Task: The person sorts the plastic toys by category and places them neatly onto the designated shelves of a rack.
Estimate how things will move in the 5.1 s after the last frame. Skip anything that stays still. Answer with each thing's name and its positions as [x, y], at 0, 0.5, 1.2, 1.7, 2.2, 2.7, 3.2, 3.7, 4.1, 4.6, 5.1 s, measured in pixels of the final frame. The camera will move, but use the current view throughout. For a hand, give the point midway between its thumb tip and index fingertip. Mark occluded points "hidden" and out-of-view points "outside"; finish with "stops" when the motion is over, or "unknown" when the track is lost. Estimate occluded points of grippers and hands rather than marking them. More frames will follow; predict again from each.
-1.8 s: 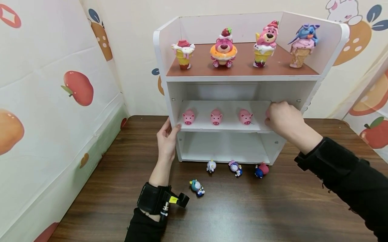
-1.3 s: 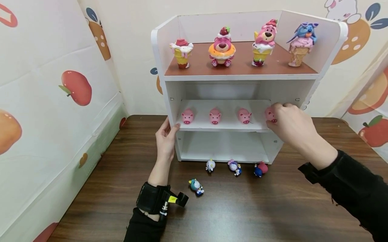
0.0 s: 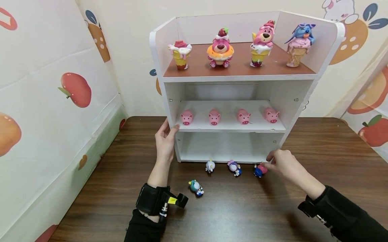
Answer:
small figurine with red hat: [260, 171] [259, 172] [259, 172] [257, 173] [258, 177] stops
right hand: [267, 165] [263, 171] [261, 170] [259, 173] [260, 179] [257, 180] stops

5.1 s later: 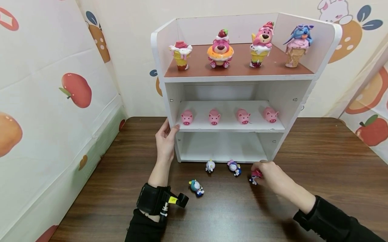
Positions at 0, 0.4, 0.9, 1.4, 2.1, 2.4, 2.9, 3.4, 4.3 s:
small figurine with red hat: [255, 177] [255, 175] [259, 158] [256, 150] [256, 150] [256, 151] [256, 151] [257, 150] [260, 149]
right hand: [255, 178] [255, 176] [258, 161] [257, 152] [260, 148] [261, 148] [258, 147] [245, 153] [231, 165]

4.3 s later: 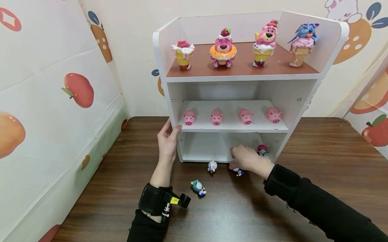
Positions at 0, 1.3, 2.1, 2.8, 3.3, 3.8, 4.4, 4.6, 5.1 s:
small figurine with purple hat: [238, 170] [235, 166] [239, 168] [240, 167] [239, 163] [240, 154] [242, 148] stops
right hand: [234, 166] [236, 165] [240, 167] [237, 169] [237, 164] [238, 155] [240, 150] stops

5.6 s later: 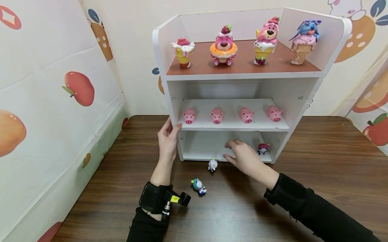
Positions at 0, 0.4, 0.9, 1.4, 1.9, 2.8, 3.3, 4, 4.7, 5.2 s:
small white figurine: [213, 165] [213, 165] [211, 163] [212, 163] [217, 159] [217, 148] stops
right hand: [225, 152] [214, 159] [210, 166] [212, 165] [218, 159] [216, 148] [214, 148] [217, 144] [249, 139] [313, 108]

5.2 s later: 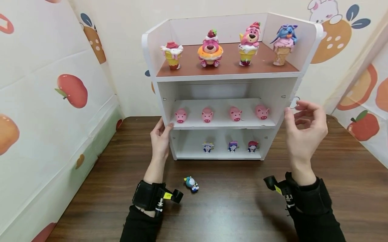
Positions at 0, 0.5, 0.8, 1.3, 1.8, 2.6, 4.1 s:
small figurine with teal hat: [191, 184] [191, 184] [191, 184] [191, 184] [191, 184] [191, 184] [188, 148]
left hand: [168, 118] [166, 118] [161, 116] [192, 144] [191, 167] [190, 184] [189, 148]
right hand: [293, 106] [282, 104] [280, 105] stops

